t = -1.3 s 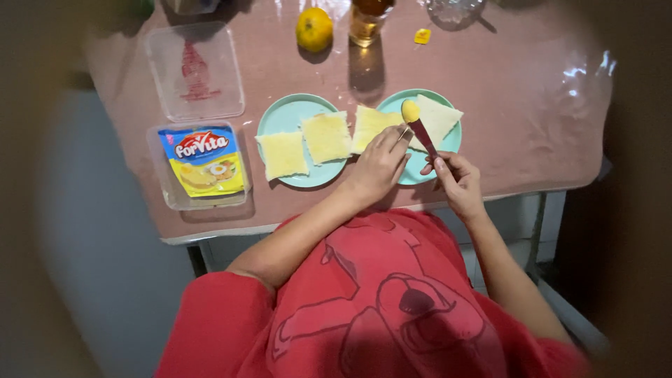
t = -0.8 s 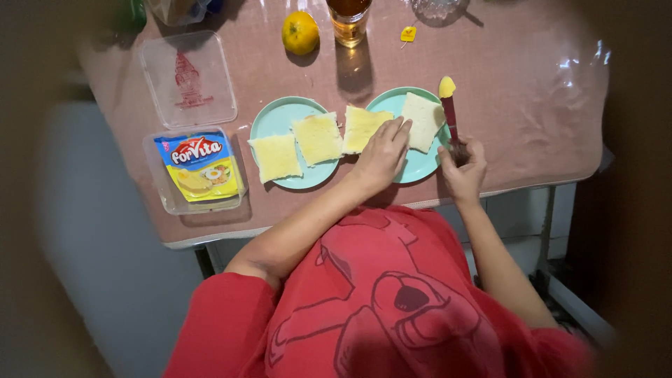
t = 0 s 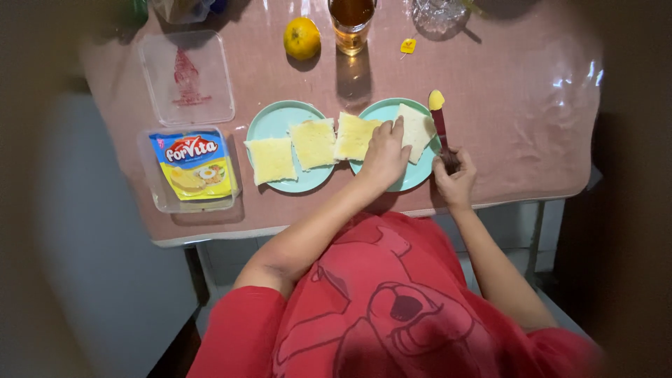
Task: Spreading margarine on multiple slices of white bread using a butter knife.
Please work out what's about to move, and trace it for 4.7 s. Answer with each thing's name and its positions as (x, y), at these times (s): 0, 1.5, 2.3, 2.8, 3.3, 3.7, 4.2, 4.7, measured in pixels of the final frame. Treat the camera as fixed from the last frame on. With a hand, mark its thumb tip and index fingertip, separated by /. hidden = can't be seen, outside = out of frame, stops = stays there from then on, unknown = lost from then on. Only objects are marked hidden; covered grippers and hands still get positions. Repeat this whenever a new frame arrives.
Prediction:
butter knife: (442, 134) (431, 144) (400, 154) (413, 156) (426, 150) (442, 139) (436, 155) (423, 166)
slice of white bread: (416, 131) (368, 132) (347, 112) (369, 105) (377, 103) (380, 107) (378, 110) (371, 109)
left hand: (408, 149)/(399, 116) (365, 129)/(369, 118) (327, 103)/(353, 94) (340, 95)/(368, 86) (343, 97)/(375, 85) (345, 102)/(376, 87) (341, 103)/(373, 86) (326, 100)/(364, 83)
right hand: (436, 157)/(442, 150) (427, 168)/(423, 169) (411, 180)/(413, 157) (429, 177)/(424, 155) (442, 172)/(435, 152) (458, 165)/(458, 141) (449, 177)/(444, 152) (437, 187)/(430, 164)

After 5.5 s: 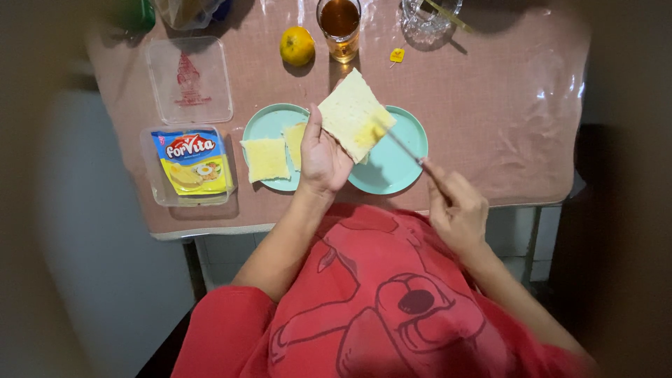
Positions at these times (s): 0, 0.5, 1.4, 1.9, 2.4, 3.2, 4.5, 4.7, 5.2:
butter knife: (416, 160) (392, 177) (392, 170) (390, 156) (401, 154) (396, 156) (391, 161) (397, 162) (399, 163)
slice of white bread: (355, 114) (355, 118) (351, 121) (351, 122) (351, 123) (348, 127) (340, 134) (340, 141) (345, 146)
left hand: (310, 105)/(348, 85) (311, 106)/(345, 84) (308, 109)/(344, 85) (312, 112)/(346, 87) (308, 109)/(348, 85) (307, 112)/(345, 90) (299, 107)/(351, 105) (305, 106)/(358, 112) (315, 114)/(358, 118)
right hand: (432, 182)/(426, 158) (413, 197)/(400, 174) (409, 190)/(397, 169) (406, 179)/(398, 155) (417, 175)/(409, 153) (413, 177)/(403, 157) (418, 181)/(403, 159) (424, 180)/(410, 160) (428, 180)/(411, 160)

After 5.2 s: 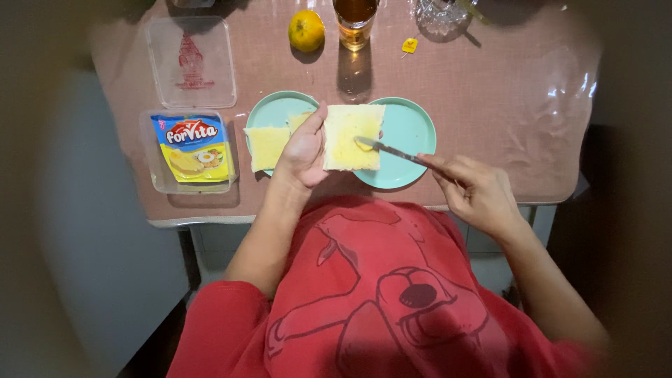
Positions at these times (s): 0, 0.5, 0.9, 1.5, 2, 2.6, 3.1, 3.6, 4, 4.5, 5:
butter knife: (408, 156) (409, 131) (397, 147) (397, 138) (399, 132) (392, 135) (378, 148) (389, 140) (379, 158) (387, 153) (392, 139)
slice of white bread: (353, 136) (363, 126) (362, 122) (368, 124) (369, 120) (363, 117) (364, 117) (367, 117) (365, 118) (359, 117) (358, 118)
left hand: (323, 103)/(367, 109) (323, 103)/(364, 86) (319, 103)/(360, 83) (325, 104)/(364, 83) (321, 103)/(365, 81) (328, 107)/(357, 79) (330, 107)/(355, 79) (335, 106)/(362, 80) (332, 103)/(365, 82) (322, 100)/(357, 78) (322, 99)/(358, 79)
right hand: (438, 176)/(422, 155) (427, 164)/(423, 135) (415, 172)/(407, 147) (413, 167)/(407, 139) (414, 161)/(408, 135) (411, 166)/(403, 137) (397, 177)/(387, 148) (404, 166)/(395, 137) (402, 180)/(387, 157) (412, 181)/(397, 153) (416, 166)/(402, 139)

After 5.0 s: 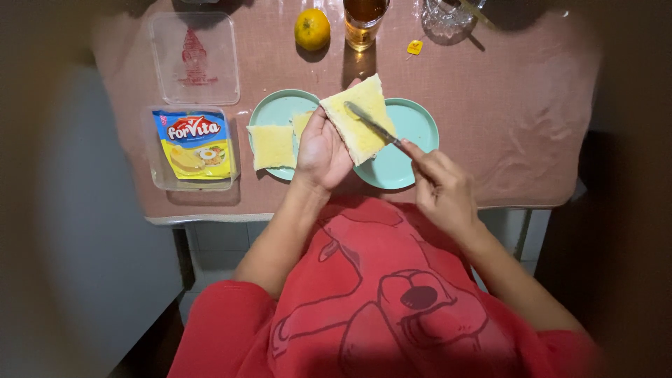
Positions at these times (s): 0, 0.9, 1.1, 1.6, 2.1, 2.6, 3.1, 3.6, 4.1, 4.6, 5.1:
butter knife: (394, 141) (391, 140) (387, 153) (393, 145) (399, 159) (392, 163) (392, 158) (401, 173) (395, 163) (399, 154) (412, 142)
slice of white bread: (359, 119) (366, 136) (365, 136) (366, 137) (364, 134) (364, 131) (369, 116) (351, 104) (345, 95) (342, 94) (345, 98)
left hand: (324, 100)/(360, 79) (334, 105)/(372, 106) (334, 106)/(370, 108) (340, 110)/(372, 113) (338, 107)/(374, 107) (338, 105)/(373, 105) (331, 102)/(370, 94) (314, 96)/(347, 80) (306, 97)/(339, 76) stops
right hand: (417, 168)/(404, 140) (423, 166)/(401, 139) (422, 175)/(397, 150) (430, 170)/(404, 143) (434, 179)/(412, 155) (427, 184)/(402, 160) (424, 183)/(406, 157) (435, 198)/(411, 171) (420, 188)/(405, 162) (417, 180)/(410, 154) (431, 170)/(424, 145)

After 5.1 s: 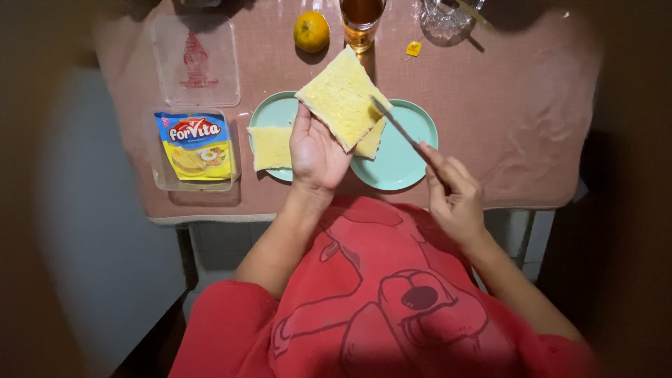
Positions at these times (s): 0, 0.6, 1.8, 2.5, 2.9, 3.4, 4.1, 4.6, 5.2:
butter knife: (411, 141) (420, 132) (398, 143) (410, 125) (395, 135) (398, 134) (394, 138) (386, 156) (388, 143)
slice of white bread: (344, 98) (355, 116) (362, 117) (366, 114) (372, 115) (370, 115) (361, 114) (355, 110) (359, 119)
left hand: (302, 99)/(335, 77) (311, 94)/(361, 88) (319, 99)/(361, 82) (324, 102)/(363, 82) (336, 101)/(368, 82) (332, 102)/(368, 86) (325, 97)/(363, 88) (319, 94)/(361, 86) (326, 94)/(368, 90)
right hand: (430, 169)/(423, 143) (443, 159)/(435, 132) (417, 167)/(409, 143) (424, 159)/(421, 129) (408, 165)/(404, 136) (416, 164)/(408, 137) (416, 166)/(407, 140) (413, 178)/(399, 153) (417, 168)/(399, 143)

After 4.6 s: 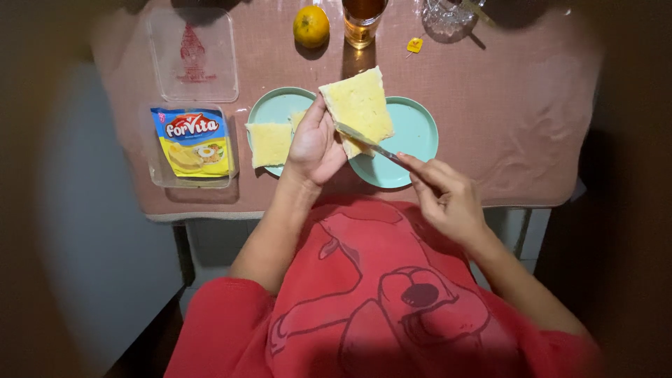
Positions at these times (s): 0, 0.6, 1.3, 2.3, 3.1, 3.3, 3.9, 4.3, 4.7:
butter knife: (387, 154) (390, 142) (390, 142) (405, 152) (412, 151) (423, 143) (418, 151) (407, 166) (423, 164)
slice of white bread: (357, 108) (361, 117) (363, 123) (357, 126) (352, 126) (356, 129) (352, 129) (358, 126) (343, 112)
left hand: (320, 91)/(363, 83) (328, 91)/(371, 88) (331, 95)/(373, 93) (325, 98)/(369, 98) (321, 99)/(366, 97) (324, 101)/(363, 98) (321, 103)/(359, 101) (325, 104)/(364, 101) (310, 95)/(355, 88)
right hand: (415, 177)/(401, 152) (419, 167)/(401, 142) (421, 164)/(403, 141) (435, 176)/(415, 151) (440, 173)/(425, 149) (446, 168)/(436, 145) (443, 173)/(431, 152) (426, 178)/(412, 167) (446, 182)/(433, 169)

